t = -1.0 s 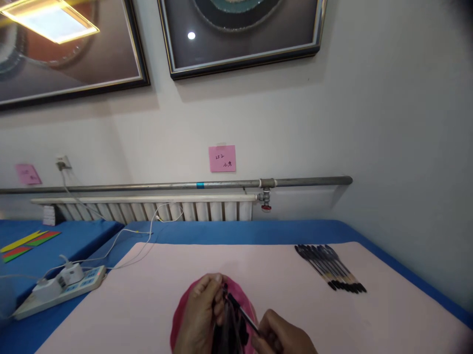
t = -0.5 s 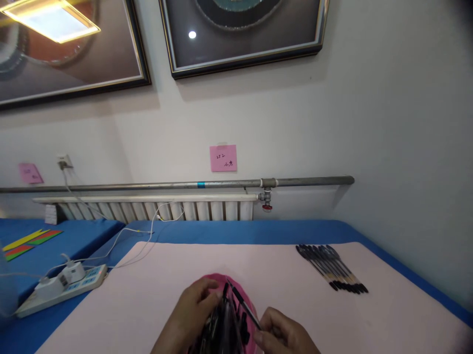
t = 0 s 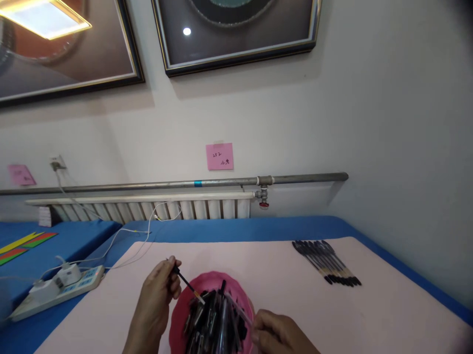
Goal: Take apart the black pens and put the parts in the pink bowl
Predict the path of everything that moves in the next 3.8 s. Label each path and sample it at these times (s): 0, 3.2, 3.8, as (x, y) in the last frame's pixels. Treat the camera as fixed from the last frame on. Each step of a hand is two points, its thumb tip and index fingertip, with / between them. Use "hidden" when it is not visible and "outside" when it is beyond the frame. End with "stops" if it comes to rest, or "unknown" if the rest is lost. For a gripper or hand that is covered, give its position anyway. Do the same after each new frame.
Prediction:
black pen with clear barrel: (242, 314) (235, 299) (214, 292)
left hand: (177, 256)/(179, 262) (232, 275)/(230, 299) (218, 273)/(210, 295)
right hand: (253, 331)/(256, 343) (244, 324)/(246, 335) (252, 335)/(246, 338)

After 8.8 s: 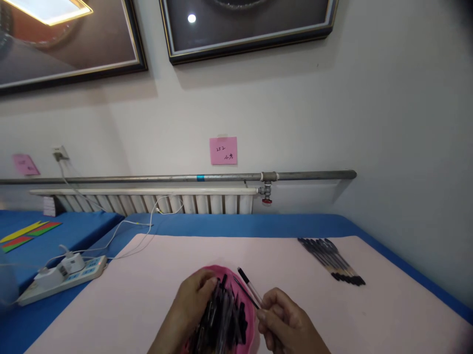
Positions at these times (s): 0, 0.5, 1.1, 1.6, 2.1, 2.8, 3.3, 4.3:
black pen with clear barrel: (255, 294) (260, 291) (251, 300) (242, 302) (265, 287) (276, 288) (277, 287) (278, 292)
right hand: (256, 306)/(264, 312) (259, 299)/(263, 309) (254, 308)/(257, 319) (250, 318)/(255, 333) (265, 286)/(259, 295) (272, 287)/(275, 302) (271, 289)/(273, 303) (277, 286)/(279, 301)

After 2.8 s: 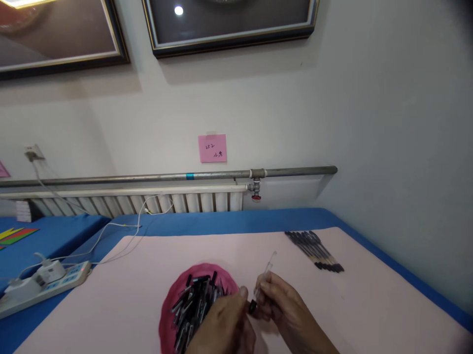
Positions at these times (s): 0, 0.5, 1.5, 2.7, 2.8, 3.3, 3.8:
bunch of black pens: (314, 251) (314, 251) (314, 251) (314, 251) (314, 251) (316, 250) (284, 284)
left hand: (249, 287)/(259, 322) (257, 293)/(251, 312) (254, 295)/(255, 321) (206, 299)/(204, 309) (207, 298)/(205, 310) unknown
right hand: (258, 280)/(261, 294) (257, 283)/(260, 295) (263, 279)/(265, 293) (248, 300)/(250, 311) (259, 285)/(259, 295) (313, 256)/(312, 248) (296, 299)/(282, 283)

